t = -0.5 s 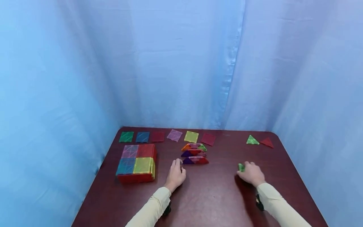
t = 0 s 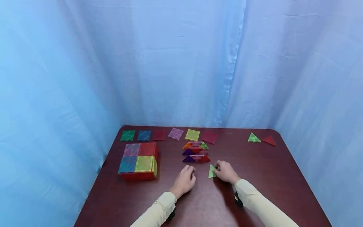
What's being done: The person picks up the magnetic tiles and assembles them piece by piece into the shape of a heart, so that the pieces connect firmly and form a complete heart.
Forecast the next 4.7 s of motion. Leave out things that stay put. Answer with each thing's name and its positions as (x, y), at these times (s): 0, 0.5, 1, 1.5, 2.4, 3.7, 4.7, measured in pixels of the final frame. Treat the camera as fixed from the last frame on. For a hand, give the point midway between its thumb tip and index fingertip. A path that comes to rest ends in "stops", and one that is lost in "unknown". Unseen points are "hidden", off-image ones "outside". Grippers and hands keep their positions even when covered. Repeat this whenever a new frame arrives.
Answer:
light green triangle tile: (212, 172) (204, 175) stops
light green triangle tile: (253, 138) (253, 138) (253, 138) (254, 138) (238, 144) (224, 163) (207, 173)
left hand: (198, 173) (202, 178) (202, 179) (201, 179) (202, 178) stops
right hand: (216, 168) (223, 157) (249, 140) (249, 140) (238, 146) (225, 163) (210, 174)

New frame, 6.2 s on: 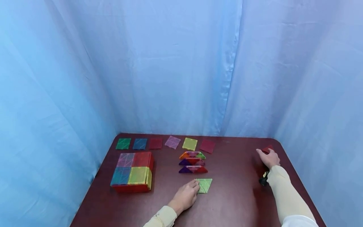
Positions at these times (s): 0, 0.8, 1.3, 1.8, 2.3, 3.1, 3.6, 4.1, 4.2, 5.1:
light green triangle tile: (201, 187) (201, 187) (201, 187) (201, 187) (201, 188) (200, 188) (192, 188) (189, 184) stops
light green triangle tile: (206, 183) (206, 183) (206, 183) (206, 183) (206, 183) (205, 183) (198, 183) (196, 182) stops
red triangle tile: (267, 149) (254, 154) (244, 163) (223, 179) (213, 188) (212, 189) (205, 187) (204, 186) (204, 186) (203, 183)
left hand: (201, 189) (200, 190) (201, 189) (201, 190) (201, 189) (202, 186) (194, 181) (190, 181) (188, 182) (192, 178)
right hand: (266, 148) (255, 160) (246, 167) (226, 183) (215, 184) (212, 185) (208, 182) (209, 184) (209, 184) (218, 166)

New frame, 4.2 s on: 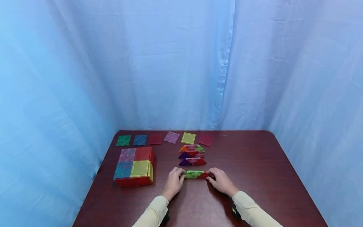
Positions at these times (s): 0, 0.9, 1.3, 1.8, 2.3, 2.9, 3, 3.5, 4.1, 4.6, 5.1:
light green triangle tile: (189, 175) (190, 173) (190, 174) (191, 175) (193, 178) (195, 178) (195, 179) (195, 178) (195, 179) (195, 179) (192, 180)
light green triangle tile: (196, 173) (195, 171) (196, 172) (197, 173) (199, 176) (200, 176) stops
red square tile: (205, 140) (205, 140) (205, 140) (219, 147) (220, 150) (226, 159) (227, 160) (220, 167) (212, 170) stops
left hand: (188, 173) (192, 170) (193, 171) (194, 172) (196, 175) (197, 175) (197, 175) (197, 175) (197, 176) (197, 176) (188, 161)
right hand: (208, 175) (216, 158) (214, 147) (223, 149) (225, 154) (231, 161) (232, 160) (221, 163) (213, 166) (214, 165) (216, 162)

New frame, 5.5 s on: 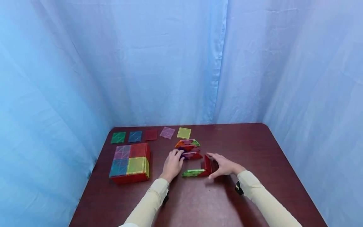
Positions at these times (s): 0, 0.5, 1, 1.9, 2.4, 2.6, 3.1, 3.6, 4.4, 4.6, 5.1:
light purple square tile: (167, 132) (167, 132) (167, 132) (167, 132) (167, 132) (167, 132) (167, 134) (168, 135) (171, 135) (167, 131) (186, 135)
left hand: (187, 154) (189, 155) (193, 157) (190, 161) (178, 145) (175, 141) (173, 143) (174, 138) (174, 134) (170, 129) (188, 137)

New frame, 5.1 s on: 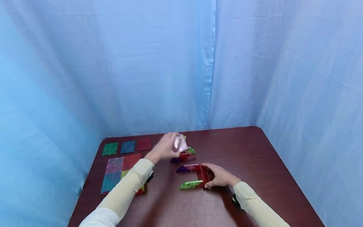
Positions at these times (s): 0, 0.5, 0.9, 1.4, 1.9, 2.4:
light green triangle tile: (185, 186) (185, 186) (185, 186) (187, 187) (198, 187) (195, 186)
light green triangle tile: (194, 183) (194, 183) (194, 183) (196, 186) (206, 185) (205, 185)
red triangle tile: (201, 185) (201, 185) (201, 185) (204, 186) (213, 186) (212, 185)
red square tile: (205, 175) (205, 175) (205, 175) (208, 175) (216, 175) (216, 175)
light purple square tile: (180, 143) (195, 173) (194, 173) (196, 173) (205, 173) (204, 173)
left hand: (182, 144) (199, 173) (200, 173) (203, 173) (209, 174) (200, 170)
right hand: (205, 174) (205, 174) (205, 174) (207, 174) (216, 174) (216, 174)

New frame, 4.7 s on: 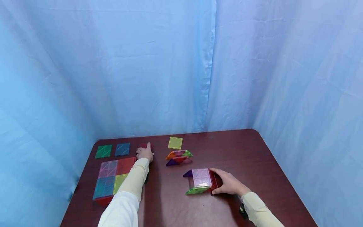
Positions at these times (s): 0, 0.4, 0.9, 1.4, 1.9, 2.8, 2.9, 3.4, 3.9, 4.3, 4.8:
light green triangle tile: (192, 192) (192, 192) (192, 192) (192, 192) (192, 192) (191, 191) (191, 191) (202, 179) (204, 169) (203, 168) (209, 165)
light green triangle tile: (202, 190) (202, 190) (202, 190) (202, 190) (202, 190) (197, 187) (197, 187) (211, 182) (213, 172) (211, 171) (215, 170)
red triangle tile: (209, 190) (209, 190) (209, 190) (209, 190) hidden hidden hidden (221, 188) (219, 183) (216, 182) (220, 181)
light purple square tile: (202, 178) (202, 178) (202, 178) (202, 178) (202, 178) (199, 178) (199, 178) (214, 169) hidden hidden hidden
red square tile: (146, 147) (153, 142) (176, 169) (188, 180) (188, 180) (187, 181) (187, 181) (201, 171) hidden hidden hidden
multicolored square tile box: (115, 178) (115, 178) (115, 178) (115, 178) (115, 178) (119, 178) (120, 178) (147, 191) (171, 191) (184, 189) (195, 185)
left hand: (154, 147) (155, 144) (179, 168) (193, 178) (167, 157) (107, 169) (109, 169) (135, 178) (158, 182) (168, 179) (179, 180)
right hand: (213, 179) (213, 179) (213, 179) (213, 178) (206, 176) (194, 181) (194, 180) (208, 168) (214, 162) (213, 161) (220, 163)

